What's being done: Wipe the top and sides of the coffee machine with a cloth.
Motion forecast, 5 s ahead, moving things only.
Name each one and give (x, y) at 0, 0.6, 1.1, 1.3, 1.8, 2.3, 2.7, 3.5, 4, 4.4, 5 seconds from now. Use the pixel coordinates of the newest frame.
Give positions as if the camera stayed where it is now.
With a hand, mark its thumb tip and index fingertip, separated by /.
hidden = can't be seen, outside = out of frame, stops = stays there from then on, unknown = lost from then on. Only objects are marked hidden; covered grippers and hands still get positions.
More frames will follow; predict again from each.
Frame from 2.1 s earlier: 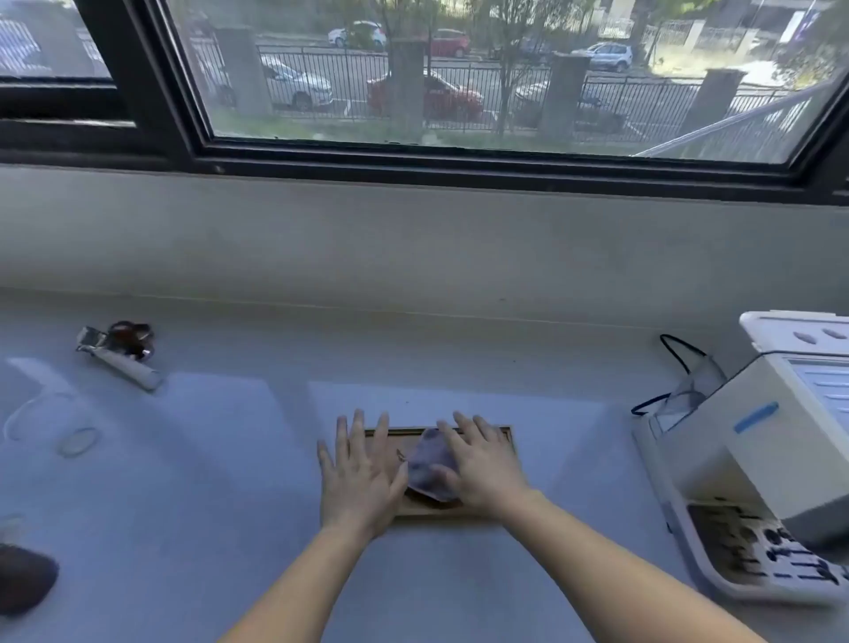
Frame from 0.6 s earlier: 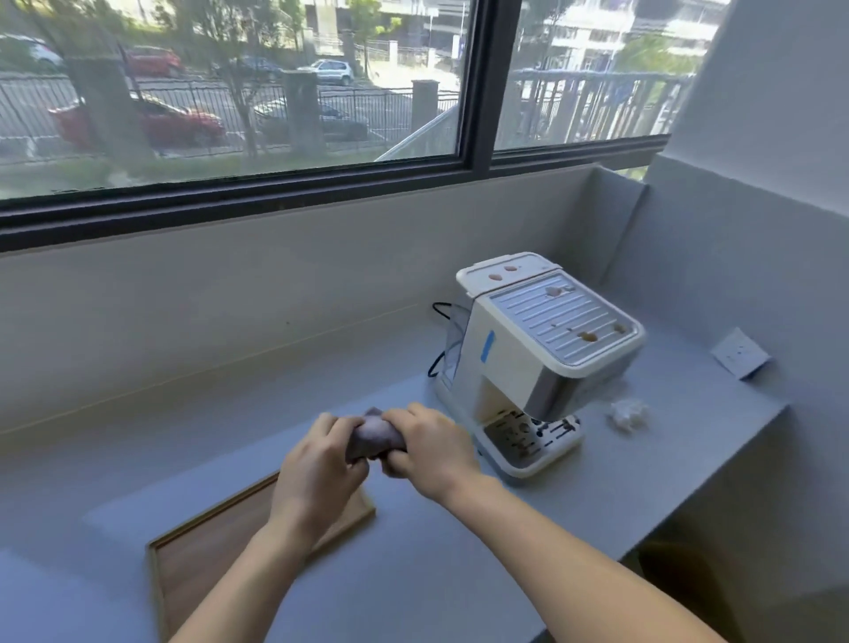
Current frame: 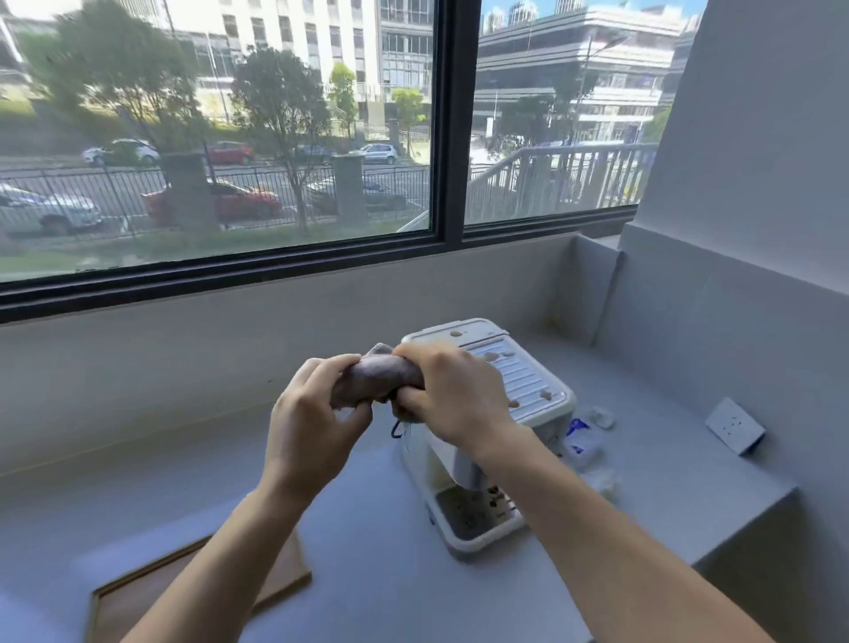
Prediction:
grey cleaning cloth: (377, 377) (550, 345) (518, 367) (539, 374) (547, 370) (521, 357) (524, 368) (505, 351) (507, 355) (503, 340) (499, 347)
left hand: (359, 405)/(362, 362) (468, 381)/(455, 360) (477, 391)/(461, 367) (480, 391)/(453, 362) (483, 392)/(440, 361) (488, 392)/(440, 362) stops
right hand: (399, 395)/(398, 364) (568, 357)/(577, 347) (522, 386)/(516, 342) (549, 383)/(538, 350) (556, 366)/(548, 364) (537, 366)/(519, 351) (545, 384)/(523, 369) (512, 342)/(500, 340) (520, 357)/(499, 348) (514, 344)/(498, 337) (514, 355)/(492, 344)

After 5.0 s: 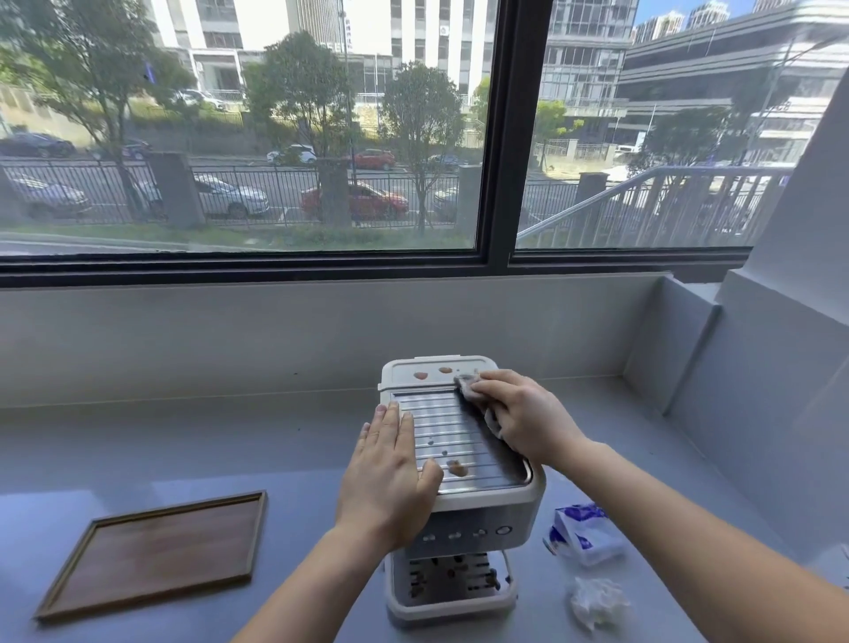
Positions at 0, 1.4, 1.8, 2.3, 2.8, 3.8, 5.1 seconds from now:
grey cleaning cloth: (476, 396) (465, 387) (466, 370) (470, 362) (475, 368) (454, 424) (440, 448)
left hand: (430, 454)/(402, 401) (424, 455)/(403, 397) (425, 457)/(404, 398) (426, 456)/(403, 399) (426, 457)/(400, 398) (420, 455)/(395, 398) (464, 485)/(402, 403)
right hand: (493, 410)/(470, 392) (481, 406)/(465, 385) (480, 387)/(464, 372) (480, 380)/(469, 365) (488, 390)/(472, 372) (464, 420)/(439, 407) (443, 421)/(426, 391)

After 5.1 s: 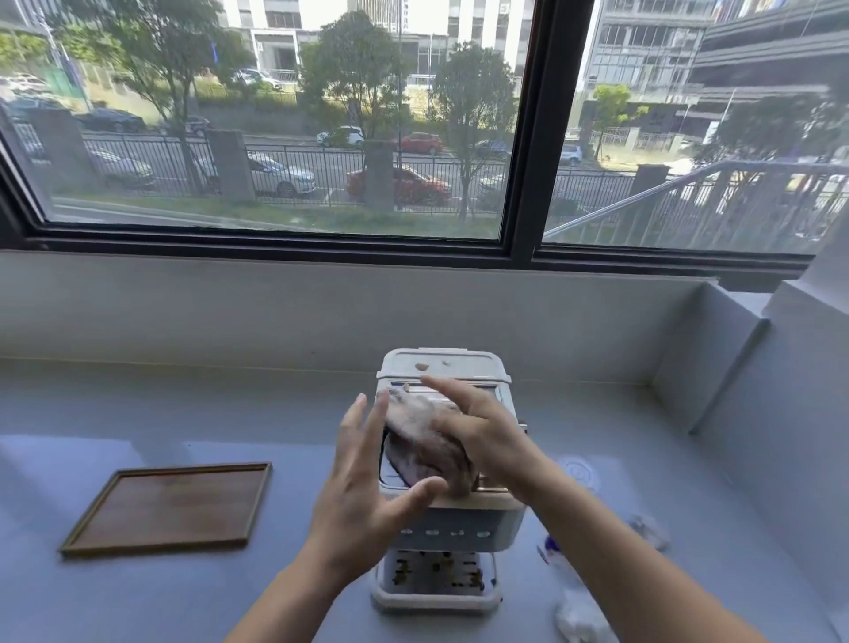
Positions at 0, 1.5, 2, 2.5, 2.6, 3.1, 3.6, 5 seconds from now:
grey cleaning cloth: (424, 444) (381, 471) (378, 410) (402, 426) (415, 429) (449, 447) (454, 371) (436, 362)
left hand: (438, 486)/(387, 395) (383, 484)/(388, 449) (372, 409)/(377, 389) (396, 432)/(404, 408) (441, 443)/(447, 417) (417, 407)/(417, 374) (437, 422)/(406, 379) (448, 435)/(436, 418)
right hand: (429, 418)/(417, 384) (457, 429)/(460, 401) (458, 430)/(461, 401) (460, 426)/(461, 400) (466, 428)/(460, 403) (431, 455)/(421, 402) (455, 367)/(451, 358) (440, 359)/(434, 355)

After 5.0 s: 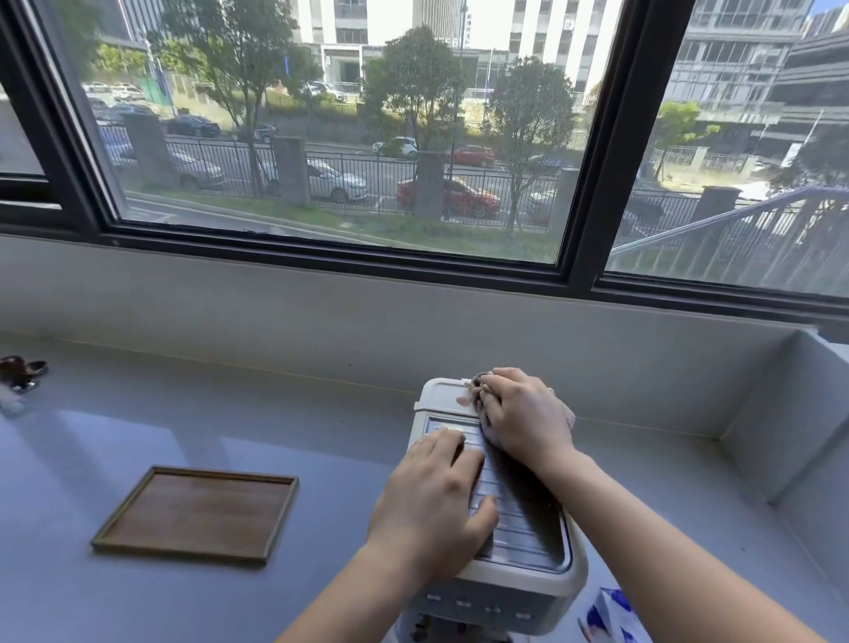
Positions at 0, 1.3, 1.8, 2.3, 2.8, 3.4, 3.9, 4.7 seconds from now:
grey cleaning cloth: (480, 398) (481, 411) (500, 388) (439, 411) (469, 379) (510, 393) (493, 409) (567, 595)
left hand: (491, 490)/(477, 465) (486, 489)/(476, 463) (488, 486)/(479, 461) (487, 487)/(481, 467) (485, 488)/(477, 468) (484, 488)/(478, 468) (483, 484)/(476, 462) (474, 481)/(473, 479)
right hand: (485, 395)/(478, 389) (478, 417)/(470, 398) (492, 390)/(483, 371) (442, 412)/(435, 405) (465, 379)/(469, 382) (510, 392)/(512, 395) (490, 414)/(488, 398) (558, 577)/(552, 537)

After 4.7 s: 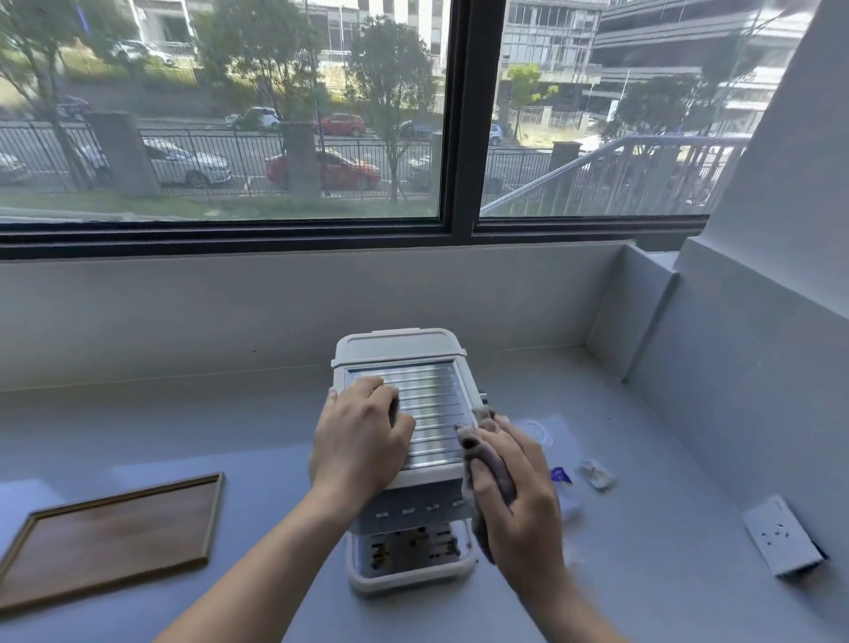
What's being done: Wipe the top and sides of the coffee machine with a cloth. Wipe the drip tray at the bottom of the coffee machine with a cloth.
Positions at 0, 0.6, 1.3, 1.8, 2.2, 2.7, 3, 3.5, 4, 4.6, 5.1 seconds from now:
grey cleaning cloth: (486, 469) (497, 451) (424, 502) (357, 533) (476, 479) (505, 528) (512, 589) (491, 551) (486, 574) (466, 545) (466, 570)
left hand: (397, 408)/(397, 410) (391, 411)/(396, 407) (368, 410)/(392, 404) (372, 412)/(392, 394) (374, 410)/(393, 398) (370, 476)/(368, 439) outside/(330, 592) (371, 613)/(331, 566) (368, 589)/(335, 552) stops
right hand: (478, 460)/(468, 431) (496, 408)/(478, 426) (410, 503)/(461, 497) (363, 543)/(393, 507) (504, 453)/(503, 447) (507, 463)/(508, 492) (506, 549)/(508, 569) (486, 571)/(473, 542) (495, 580)/(487, 583) (464, 518)/(453, 512) (470, 554)/(462, 529)

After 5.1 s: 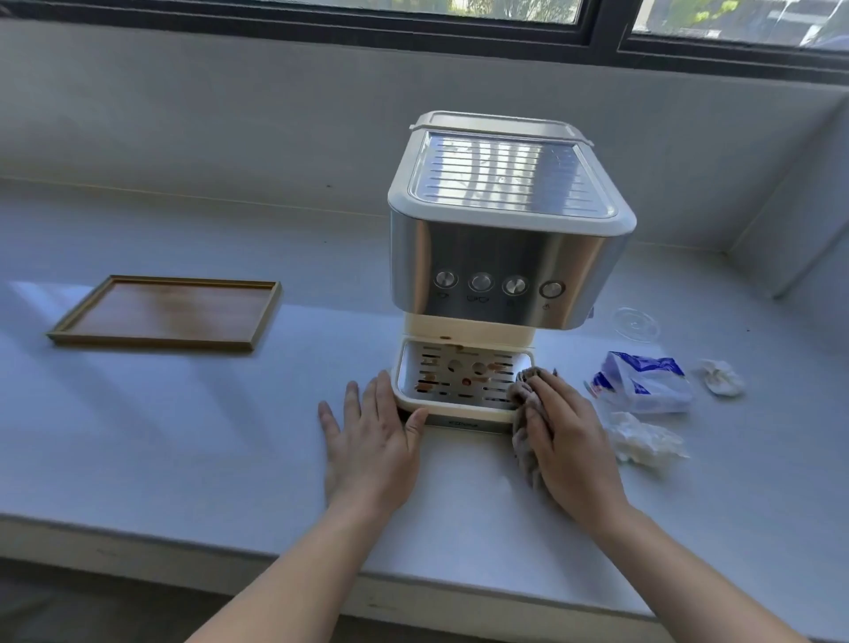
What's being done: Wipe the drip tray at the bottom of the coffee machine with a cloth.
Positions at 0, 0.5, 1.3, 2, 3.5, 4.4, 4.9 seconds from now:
grey cleaning cloth: (527, 422) (508, 424) (515, 374) (493, 371) (462, 378) (461, 357) (453, 345)
right hand: (537, 404)/(531, 379) (518, 431)/(512, 405) (511, 395)/(514, 381) (492, 392)/(496, 357) (465, 403)/(458, 380) (458, 350)/(463, 356) (443, 343)/(463, 339)

